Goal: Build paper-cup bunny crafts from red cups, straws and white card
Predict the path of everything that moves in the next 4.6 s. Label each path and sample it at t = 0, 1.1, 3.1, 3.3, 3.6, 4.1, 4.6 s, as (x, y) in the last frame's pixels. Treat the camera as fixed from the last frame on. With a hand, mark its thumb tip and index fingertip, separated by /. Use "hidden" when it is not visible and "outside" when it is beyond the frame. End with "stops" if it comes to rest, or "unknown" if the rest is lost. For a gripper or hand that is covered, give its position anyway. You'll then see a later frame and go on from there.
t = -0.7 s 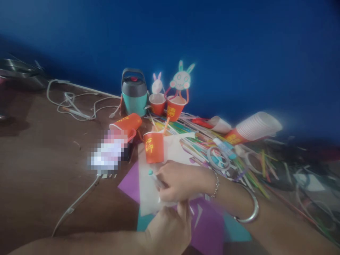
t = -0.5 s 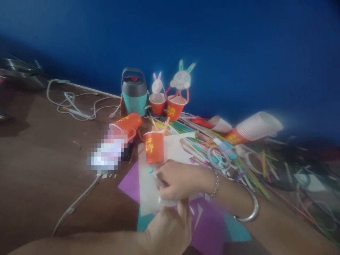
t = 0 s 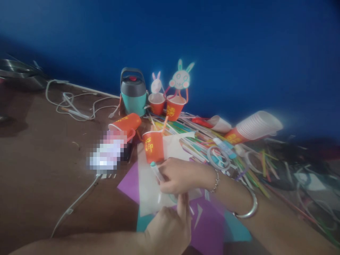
white marker with teal end: (157, 173) (171, 165) (209, 169) (208, 183) (189, 189) (224, 181) (210, 179)
small clear round plastic lid: (174, 198) (174, 193) hidden hidden (177, 188) (211, 181) (210, 189)
white card sheet: (151, 181) (155, 179) hidden hidden (160, 174) (164, 174) (159, 175)
right hand: (165, 187)/(172, 184) (172, 177)/(171, 181) (201, 172)/(196, 172) (202, 190)/(193, 173) (191, 204)/(180, 182) (216, 194)/(214, 170) (212, 195)/(204, 172)

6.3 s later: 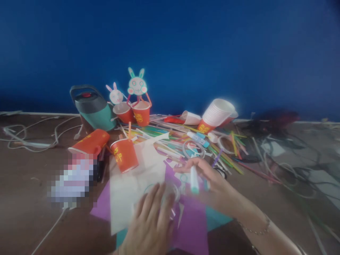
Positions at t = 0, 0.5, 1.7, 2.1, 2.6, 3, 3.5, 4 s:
white marker with teal end: (194, 180) (193, 197) (184, 218) (177, 216) (176, 184) (187, 188) (195, 185) (179, 185)
left hand: (166, 214)/(172, 195) (165, 199)/(167, 176) (168, 198)/(169, 179) (162, 198)/(169, 180) (162, 198)/(169, 180) (166, 198)/(170, 180) stops
right hand: (188, 187)/(183, 171) (189, 195)/(183, 198) (180, 198)/(181, 209) (173, 197)/(175, 205) (176, 186)/(175, 191) (181, 187)/(181, 193) (188, 183)/(185, 187) (176, 206)/(170, 190)

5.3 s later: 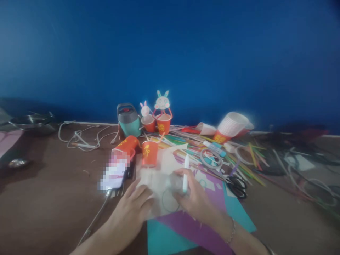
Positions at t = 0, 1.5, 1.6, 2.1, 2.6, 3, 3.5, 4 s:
white marker with teal end: (186, 174) (184, 182) (185, 181) (185, 181) (185, 182) (185, 182) (207, 185) (186, 210)
small clear round plastic lid: (176, 183) (171, 194) (172, 193) (172, 195) stops
white card sheet: (162, 177) (170, 172) stops
left hand: (153, 206)/(157, 204) (169, 209)/(171, 183) (168, 207)/(172, 183) (171, 209)/(172, 184) (171, 210)/(170, 186) (173, 207)/(170, 189) (173, 210)/(171, 189) (173, 211)/(171, 189)
right hand: (178, 193)/(176, 174) (187, 207)/(173, 180) (191, 207)/(175, 179) (193, 206)/(175, 179) (194, 207)/(175, 181) (192, 203)/(175, 180) (200, 182)/(192, 178) (183, 203)/(181, 207)

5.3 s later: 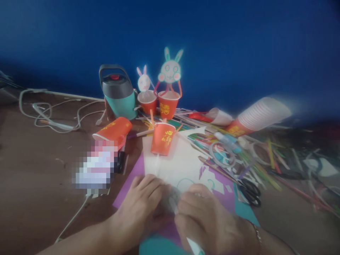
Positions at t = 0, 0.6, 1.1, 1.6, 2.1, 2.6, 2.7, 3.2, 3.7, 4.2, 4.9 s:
white marker with teal end: (193, 245) (177, 196) (194, 210) (226, 174) (242, 162) (249, 155) (240, 153) (220, 156) (220, 162) (219, 168) hidden
small clear round plastic lid: (170, 199) (164, 201) (171, 200) (173, 202) (174, 206) (215, 178) (217, 179) (217, 179) (217, 179) (217, 179) (205, 173)
white card sheet: (171, 169) (170, 171) (172, 171) (179, 179) hidden hidden hidden hidden hidden hidden hidden
red paper cup with straws attached: (163, 138) (163, 138) (163, 138) (163, 138) (163, 138) (163, 138) (163, 138) (163, 138) (163, 138) (163, 138) (154, 134)
left hand: (172, 214)/(171, 192) (170, 213)/(169, 195) (174, 217)/(171, 192) (173, 216)/(171, 190) (166, 209)/(174, 191) (215, 184)/(211, 161) (217, 180)/(212, 162) (201, 147)/(200, 145) (208, 157)/(204, 158) (216, 167)/(210, 165) (149, 147)/(151, 124)
right hand: (185, 214)/(189, 231) (174, 195)/(177, 202) (184, 204)/(185, 213) (221, 170)/(215, 176) (255, 160)/(245, 162) (252, 166)/(242, 152) (244, 165)/(235, 152) (229, 165)/(220, 156) (230, 170)/(219, 164) (228, 173)/(217, 170) (210, 178)/(208, 158)

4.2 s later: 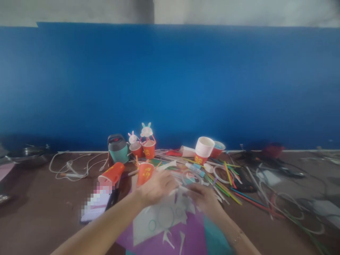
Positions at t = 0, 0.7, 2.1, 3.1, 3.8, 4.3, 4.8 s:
white marker with teal end: (182, 188) hidden hidden (160, 199) (154, 199) (150, 198) (150, 196)
small clear round plastic lid: (183, 200) (181, 198) (180, 180) hidden hidden hidden hidden
white card sheet: (157, 211) (157, 211) (150, 199) stops
red paper cup with straws attached: (144, 174) (139, 170) (131, 179) stops
black-handled scissors: (217, 206) (217, 206) (217, 206) (212, 205) (212, 221) (207, 252) (187, 246)
left hand: (175, 185)/(177, 187) (136, 181)/(136, 163) (169, 232)/(172, 225) (162, 232)/(163, 221) (162, 219)/(173, 213) (173, 233)/(168, 228) (169, 224)/(168, 231)
right hand: (187, 190)/(183, 191) (184, 201)/(180, 184) (184, 182)/(180, 178) (225, 211)/(211, 202) (206, 225)/(203, 220) outside (175, 244)/(182, 248)

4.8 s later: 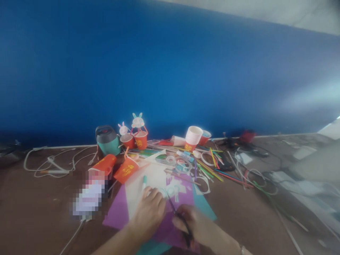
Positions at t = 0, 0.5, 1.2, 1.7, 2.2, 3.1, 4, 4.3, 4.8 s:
white marker with teal end: (144, 183) (143, 182) (144, 183) (142, 182) (141, 179) (120, 193) stops
white card sheet: (148, 181) (146, 179) (146, 181) (146, 180) (146, 175) (144, 178) (146, 179) (145, 179) (141, 181)
black-handled scissors: (180, 219) (175, 214) (176, 212) (194, 181) (185, 174) (181, 178) (175, 182) (171, 183) (172, 171)
left hand: (163, 204)/(163, 210) (163, 202)/(163, 209) (163, 202)/(163, 209) (160, 201)/(163, 204) (158, 199)/(161, 201) (164, 200)/(164, 197) (165, 198)/(163, 198) (162, 197)/(163, 197) (161, 182)/(158, 188)
right hand: (169, 219)/(175, 221) (168, 214)/(174, 221) (169, 215)/(175, 218) (193, 188)/(193, 187) (183, 180)/(182, 179) (180, 187)/(178, 186) (182, 193)/(174, 182) (178, 191)/(170, 184) (165, 173)/(167, 164)

